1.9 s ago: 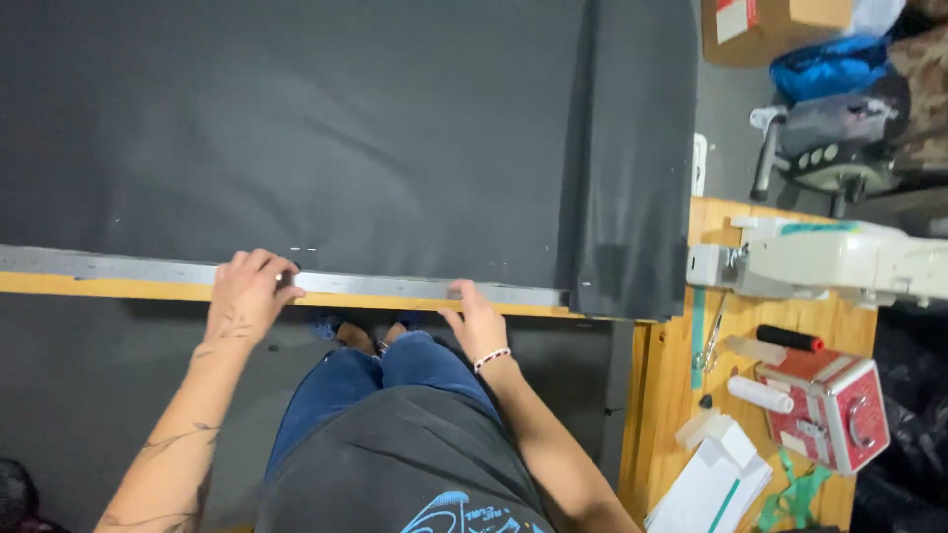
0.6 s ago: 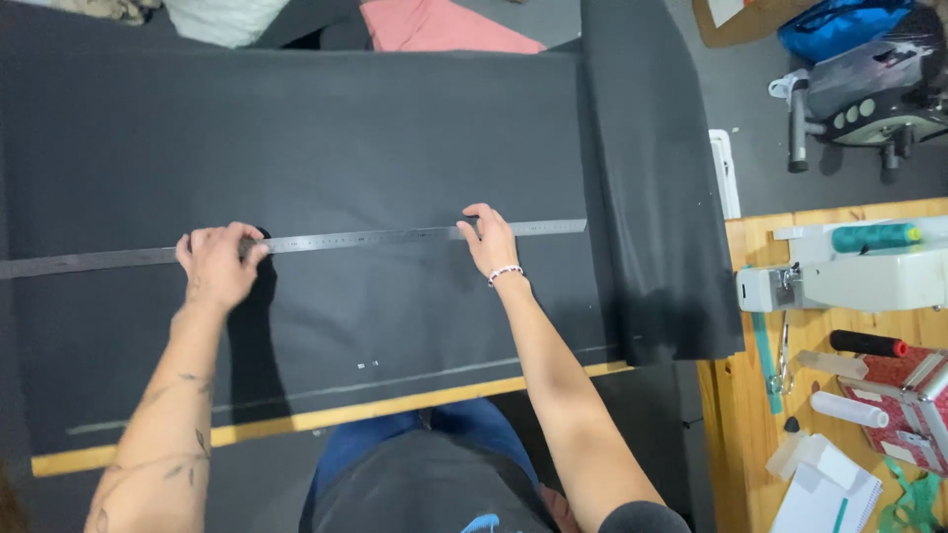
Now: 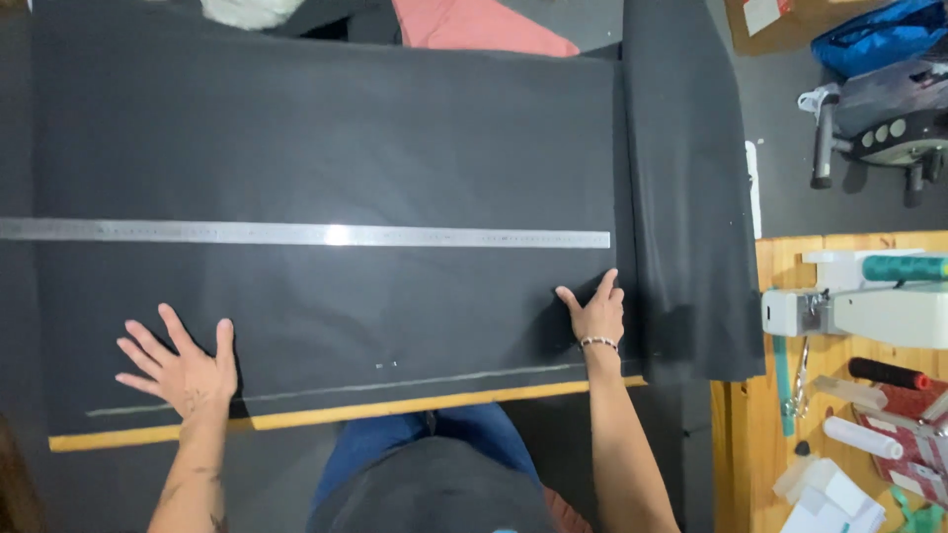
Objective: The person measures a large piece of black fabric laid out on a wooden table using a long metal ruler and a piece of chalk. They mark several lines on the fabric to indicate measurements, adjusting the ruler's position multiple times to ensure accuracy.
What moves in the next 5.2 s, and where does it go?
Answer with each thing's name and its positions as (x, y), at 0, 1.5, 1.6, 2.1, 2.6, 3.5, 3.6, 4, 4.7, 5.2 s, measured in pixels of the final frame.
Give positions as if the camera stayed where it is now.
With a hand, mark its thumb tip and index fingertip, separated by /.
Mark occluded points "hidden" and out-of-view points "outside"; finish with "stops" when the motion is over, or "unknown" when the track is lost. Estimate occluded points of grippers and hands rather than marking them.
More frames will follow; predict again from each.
long metal ruler: (281, 234) (281, 234) (281, 234) (256, 313) (306, 174) (340, 108) (339, 109) (340, 105) (303, 89) (305, 88)
large black fabric: (370, 230) (371, 258) (393, 250) stops
left hand: (223, 326)/(161, 312) (260, 444)/(172, 418) (248, 413)/(171, 398) (257, 302)/(159, 279) (250, 192)/(178, 136) (217, 106)/(163, 112) (215, 106)/(161, 113) (214, 99)/(158, 100) (229, 81)/(130, 70) (224, 96)/(131, 75)
right hand: (560, 289)/(617, 273) (565, 362)/(617, 343) (565, 348)/(608, 328) (559, 306)/(594, 295) (562, 174)/(588, 162) (585, 117)/(608, 107) stops

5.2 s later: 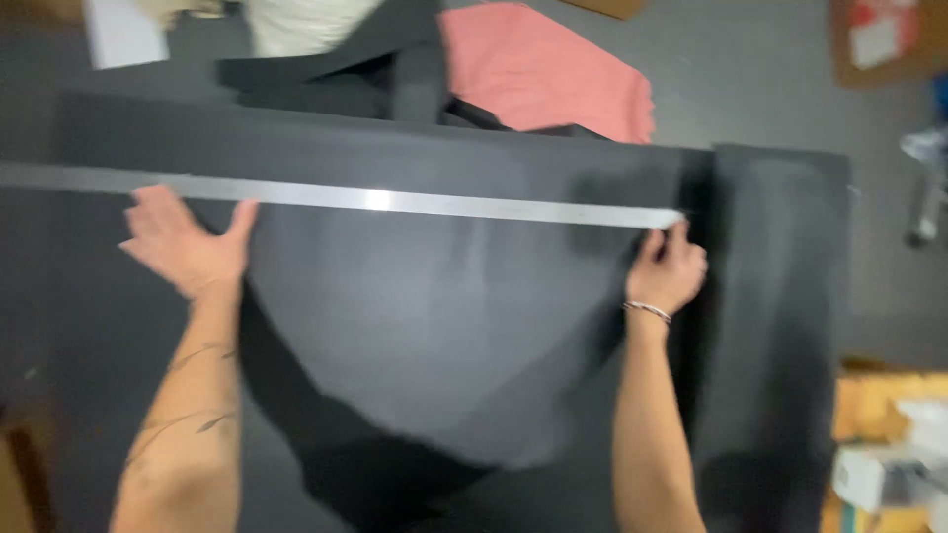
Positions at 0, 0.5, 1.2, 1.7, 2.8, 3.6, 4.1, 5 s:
long metal ruler: (338, 195) (388, 201) (348, 199) (342, 200) (344, 199) (371, 202) stops
small yellow chalk: hidden hidden hidden hidden hidden (708, 230) (682, 208) (666, 206)
left hand: (250, 205)/(155, 188) (252, 199)/(199, 201) (254, 206)/(162, 189) (254, 205)/(156, 191) (257, 203)/(158, 190) (287, 196)/(235, 195) (287, 196)/(264, 189) (290, 195)/(249, 196)
right hand: (658, 232)/(680, 221) (657, 234)/(731, 235) (657, 235)/(694, 224) (660, 235)/(696, 225) (661, 232)/(698, 224) (710, 230)/(705, 217) (690, 212)/(680, 202) (684, 210)/(663, 207)

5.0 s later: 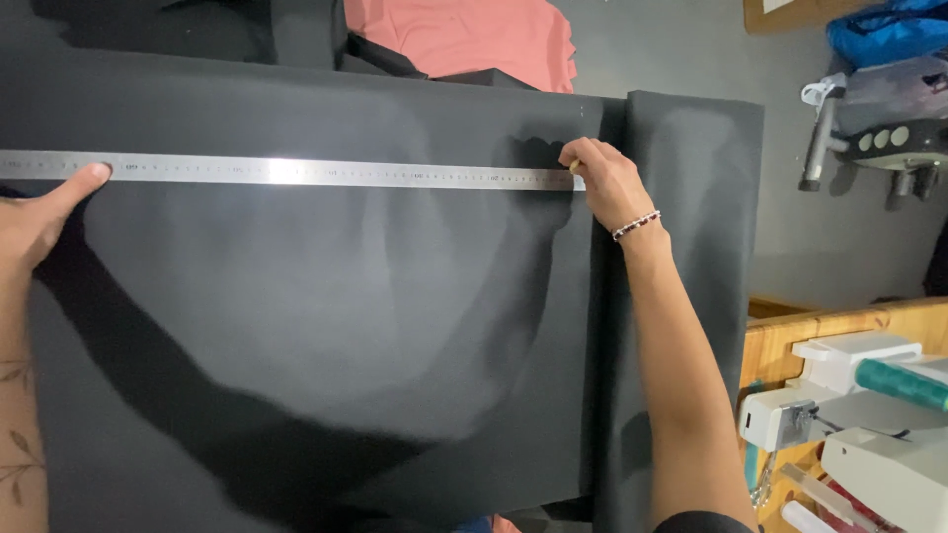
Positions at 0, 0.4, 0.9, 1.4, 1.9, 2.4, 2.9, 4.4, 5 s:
long metal ruler: (244, 170) (237, 170) (223, 170) (183, 173) (126, 174) (101, 175) (74, 169) (28, 175) (76, 248)
small yellow chalk: (573, 166) (542, 164) (472, 162) (381, 160) (261, 162) hidden hidden outside hidden
left hand: (100, 167)/(40, 170) (101, 169)/(10, 174) (99, 172)/outside (84, 173)/outside (72, 176)/outside (79, 176)/outside (98, 172)/outside (25, 188)/outside (142, 261)/outside
right hand: (591, 170)/(570, 167) (561, 166)/(538, 164) (494, 160)/(463, 166) (398, 157)/(372, 169) (261, 152)/(254, 170) (142, 150)/(134, 169) (6, 144)/outside outside (429, 352)/(425, 348)

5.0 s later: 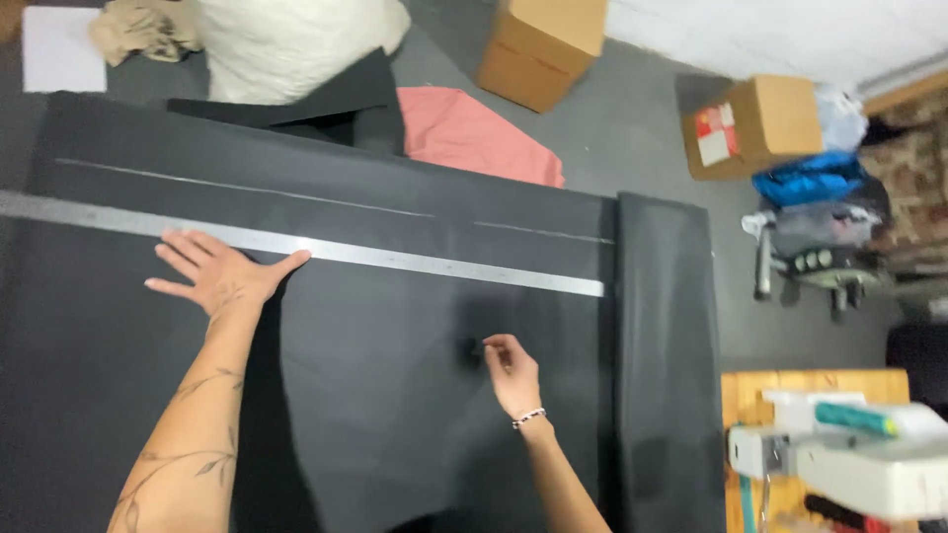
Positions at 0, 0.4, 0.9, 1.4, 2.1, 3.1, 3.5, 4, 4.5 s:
long metal ruler: (274, 241) (320, 262) (328, 279) (255, 327) hidden (250, 347) stops
large black fabric: (355, 355) (371, 340) (379, 342) (389, 348) (540, 391) (494, 425) (449, 442) (396, 433) (299, 464)
left hand: (314, 254)/(181, 233) (327, 337)/(262, 293) (343, 328)/(311, 280) (261, 405)/(186, 366) (557, 483)/(554, 444) (573, 459)/(561, 438) (488, 441)/(498, 424) (500, 454)/(491, 422) (466, 457)/(454, 433)
right hand: (490, 350)/(486, 348) (579, 413)/(590, 408) (568, 444)/(606, 427) (567, 447)/(600, 431) outside outside outside outside/(588, 529) outside

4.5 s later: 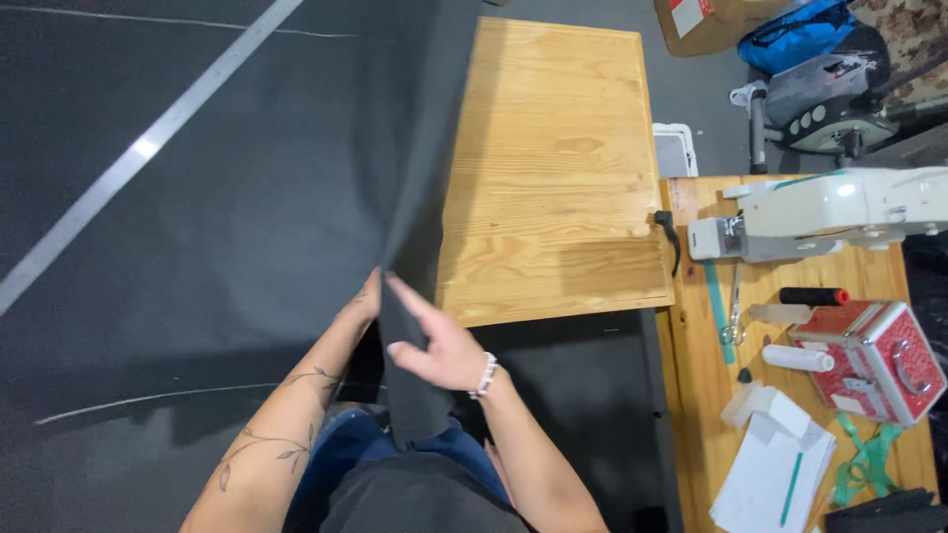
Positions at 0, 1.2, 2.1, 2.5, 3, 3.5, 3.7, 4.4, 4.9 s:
long metal ruler: (133, 160) (133, 160) (133, 160) (133, 160) (452, 180) (441, 184) (422, 181) (376, 178) (367, 170)
large black fabric: (222, 215) (245, 187) (458, 170) (431, 175) (391, 187) (368, 188) (354, 192) (351, 197) (341, 195)
left hand: (410, 251)/(404, 245) (329, 239)/(289, 206) (567, 234)/(544, 200) (451, 244)/(428, 216) (374, 267)/(348, 245) (380, 273)/(366, 258) (345, 271)/(332, 255) (261, 267)/(246, 246) (250, 261)/(235, 239)
right hand: (397, 346)/(392, 278) (458, 199)/(467, 205) (662, 201)/(686, 199) (606, 211)/(623, 199) (527, 243)/(538, 228) (504, 259)/(526, 237) (498, 263)/(522, 237) (498, 268)/(524, 239) (489, 262)/(514, 232)

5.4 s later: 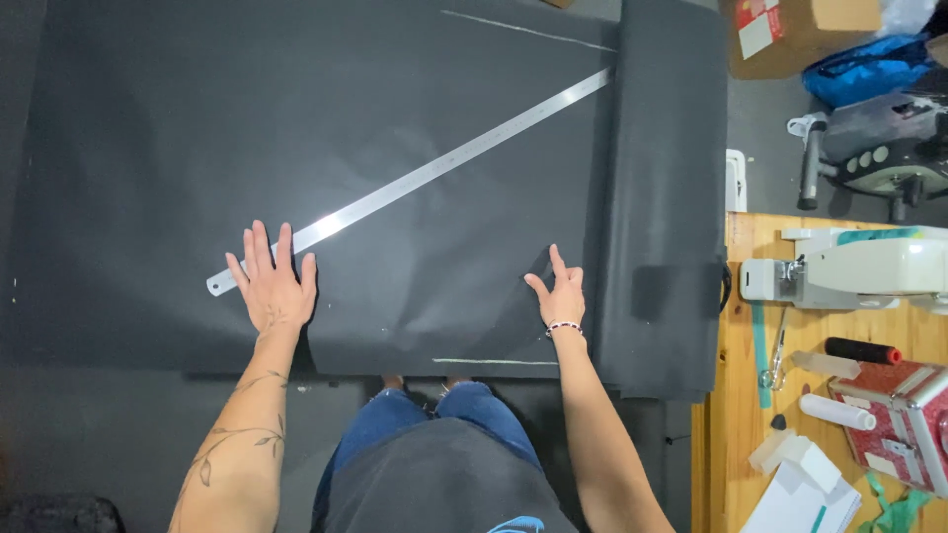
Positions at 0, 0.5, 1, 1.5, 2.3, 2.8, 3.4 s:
long metal ruler: (415, 179) (401, 178) (309, 173) (381, 210) (377, 127) stops
large black fabric: (378, 185) (378, 180) (330, 182) (320, 186) (388, 174) (395, 176) (448, 192)
left hand: (310, 255)/(287, 229) (281, 256)/(258, 225) (182, 252)/(157, 241) (349, 275)/(309, 245) (312, 254)/(251, 201) (374, 237)/(298, 185) (310, 250)/(230, 199)
right hand: (528, 278)/(553, 252) (562, 278)/(606, 261) (533, 268)/(545, 261) (503, 256)/(508, 254) (641, 268)/(668, 259) (617, 226)/(623, 219) (699, 244)/(724, 246)

